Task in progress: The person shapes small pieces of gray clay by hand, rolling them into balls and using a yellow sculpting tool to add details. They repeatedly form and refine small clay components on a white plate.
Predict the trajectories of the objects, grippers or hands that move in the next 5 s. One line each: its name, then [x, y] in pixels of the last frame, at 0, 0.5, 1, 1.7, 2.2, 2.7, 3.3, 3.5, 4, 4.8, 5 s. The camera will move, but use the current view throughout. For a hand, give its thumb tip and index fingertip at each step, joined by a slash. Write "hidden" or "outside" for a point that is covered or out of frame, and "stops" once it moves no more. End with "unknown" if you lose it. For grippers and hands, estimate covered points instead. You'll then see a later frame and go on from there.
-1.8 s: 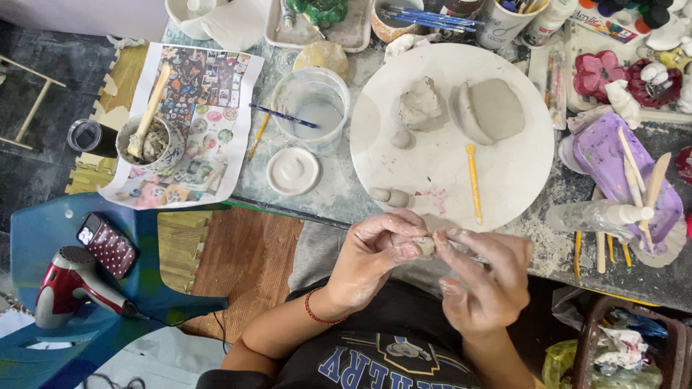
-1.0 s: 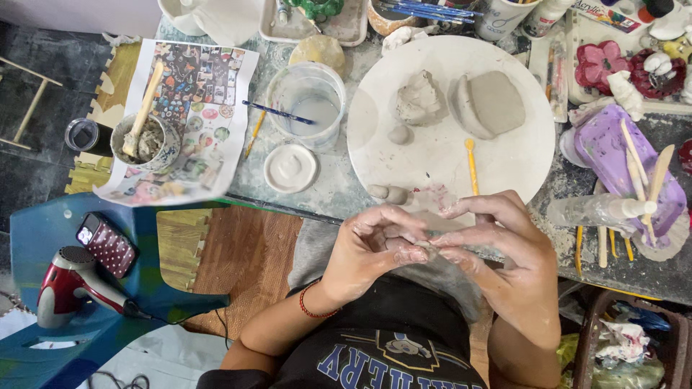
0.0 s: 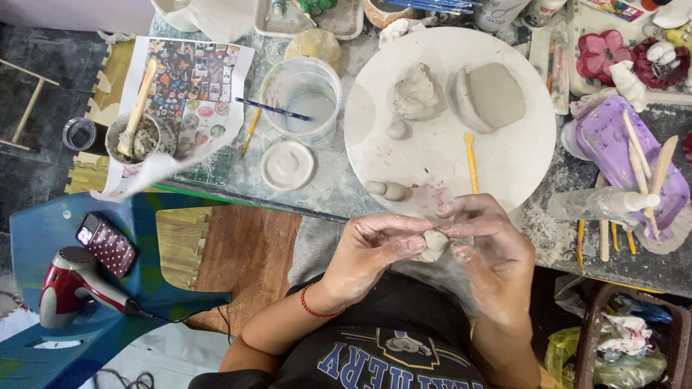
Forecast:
small gray clay piece: [434, 245] [436, 245] [422, 230] [360, 176] [378, 199] [402, 236] [423, 253] [427, 256] [426, 259] stops
left hand: [413, 244]/[426, 227] [419, 249]/[430, 228] [407, 238]/[413, 219] [349, 183]/[350, 166] [371, 213]/[361, 161] [402, 256]/[399, 227] [406, 269]/[411, 245] [411, 279]/[419, 248] [409, 277]/[416, 252] [409, 284]/[412, 255] [410, 287]/[416, 261]
right hand: [455, 250]/[455, 234] [458, 243]/[464, 229] [471, 224]/[474, 216] [415, 120]/[421, 94] [422, 148]/[417, 116] [406, 256]/[423, 245] [419, 256]/[428, 274] [414, 270]/[428, 287] [418, 272]/[428, 290] [417, 281]/[426, 291] [418, 288]/[427, 294]

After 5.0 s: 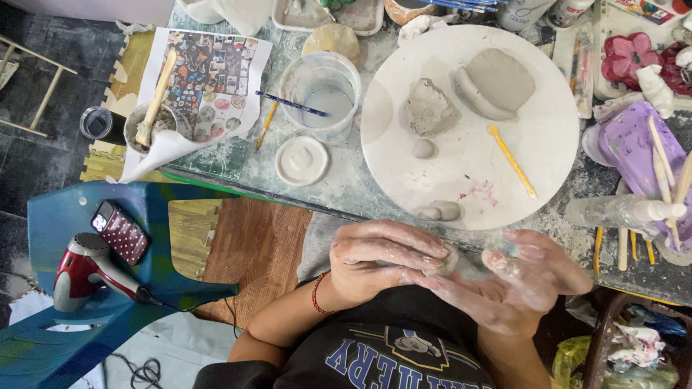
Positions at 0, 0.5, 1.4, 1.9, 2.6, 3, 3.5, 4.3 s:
left hand: [424, 285]/[431, 260] [420, 270]/[427, 232] [426, 259]/[439, 215] [427, 258]/[443, 214] [430, 257]/[449, 218] [429, 249]/[451, 218] [431, 252]/[456, 223] [437, 270]/[451, 209]
right hand: [432, 287]/[442, 293] [429, 277]/[453, 272] [438, 255]/[454, 270] [434, 255]/[464, 269] [450, 257]/[471, 274] [440, 259]/[463, 273] [443, 266]/[474, 272] [429, 261]/[455, 253]

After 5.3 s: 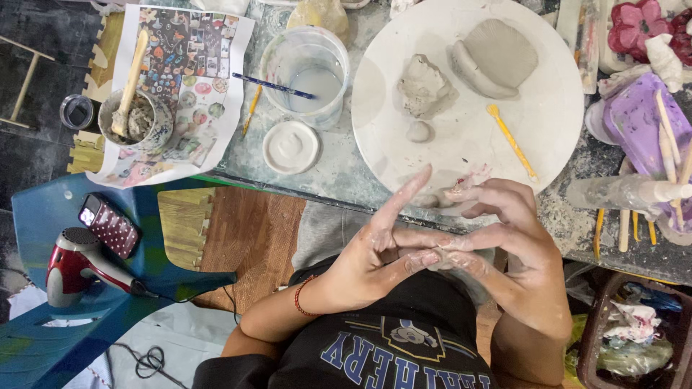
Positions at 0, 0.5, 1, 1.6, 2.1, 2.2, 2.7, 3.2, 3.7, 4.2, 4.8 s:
small gray clay piece: [441, 259] [442, 252] [441, 254] [421, 238] [414, 226] [413, 228] [375, 184] [377, 199] [389, 239] [394, 244] [393, 243]
yellow sculpting tool: [512, 143] [512, 143] [512, 143] [512, 143] [509, 147] [509, 152] [382, 57] [417, 172] [472, 275] [487, 282] [478, 268]
left hand: [431, 257]/[424, 170] [430, 248]/[411, 152] [431, 257]/[422, 163] [415, 253]/[405, 164] [402, 233]/[423, 209] [401, 240]/[424, 211] [377, 194]/[377, 169] [381, 215]/[377, 189] [385, 252]/[391, 231] [387, 256]/[395, 235] [390, 255]/[393, 236]
right hand: [448, 260]/[458, 240] [457, 245]/[448, 235] [446, 252]/[450, 237] [497, 185]/[522, 172] [512, 165]/[521, 156] [513, 166]/[517, 158] [366, 94]/[366, 82] [447, 160]/[460, 126] [518, 271]/[520, 258] [515, 282]/[490, 260] [516, 256]/[525, 246]

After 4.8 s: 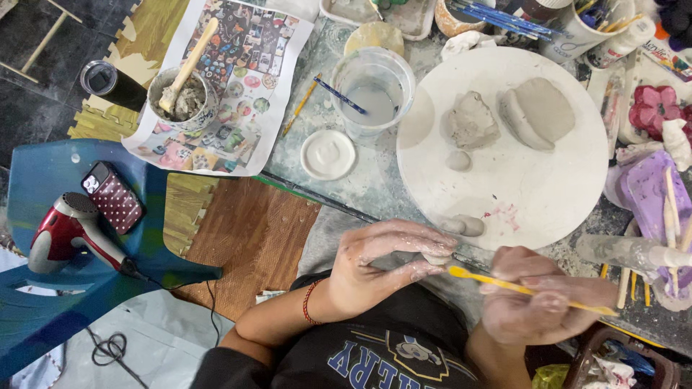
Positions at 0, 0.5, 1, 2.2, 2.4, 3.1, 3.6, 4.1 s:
small gray clay piece: [437, 257] [437, 262] [435, 263] [439, 271] [440, 274] [441, 265] stops
yellow sculpting tool: [530, 291] [530, 276] [527, 277] [544, 281] [540, 269] [526, 292] [531, 284] [549, 275]
right hand: [552, 287]/[555, 280] [549, 273]/[548, 268] [554, 277]/[554, 268] [558, 271]/[552, 260] [554, 270]/[545, 259] [528, 291]/[522, 279] [542, 285]/[529, 270] [556, 266]/[552, 257]

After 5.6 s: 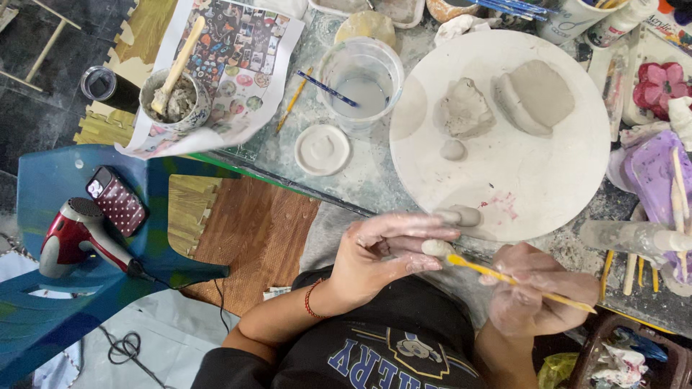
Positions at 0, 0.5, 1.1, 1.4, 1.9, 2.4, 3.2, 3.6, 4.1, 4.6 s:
yellow sculpting tool: [521, 284] [512, 256] [522, 238] [515, 270] [530, 269] [521, 257] [510, 265] [517, 265] [537, 271] [525, 260]
left hand: [426, 263]/[436, 222] [422, 268]/[435, 241] [426, 261]/[432, 234] [429, 273]/[424, 240] [431, 274]/[422, 241] [433, 267]/[424, 234] [425, 269]/[418, 235] [427, 272]/[416, 238] [421, 236]/[430, 229] [427, 245]/[433, 235]
right hand: [530, 294]/[545, 278] [522, 246]/[514, 242] [544, 241]/[532, 228] [527, 282]/[524, 260] [548, 272]/[538, 253] [532, 256]/[530, 243] [521, 269]/[522, 251] [532, 267]/[530, 249] [545, 272]/[549, 258] [538, 259]/[533, 250]

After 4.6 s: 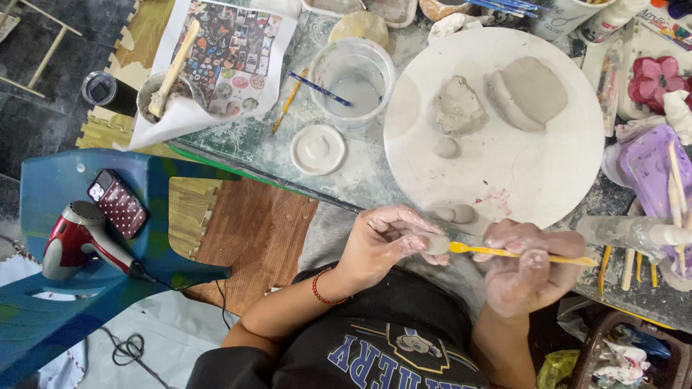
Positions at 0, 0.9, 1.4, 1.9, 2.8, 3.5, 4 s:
small gray clay piece: [435, 243] [441, 254] [439, 248] [417, 215] [524, 237] [490, 223] [490, 216]
yellow sculpting tool: [521, 255] [539, 248] [514, 250] [545, 170] [523, 167] stops
left hand: [424, 241]/[430, 232] [424, 260]/[444, 239] [426, 257]/[443, 237] [407, 231]/[413, 207] [450, 243]/[468, 196] [452, 230]/[458, 197] [451, 217]/[456, 188]
right hand: [533, 254]/[530, 244] [551, 247]/[544, 238] [524, 249]/[521, 241] [540, 183]/[548, 166] [528, 248]/[537, 230] [489, 233]/[508, 219] [489, 228]/[506, 210]

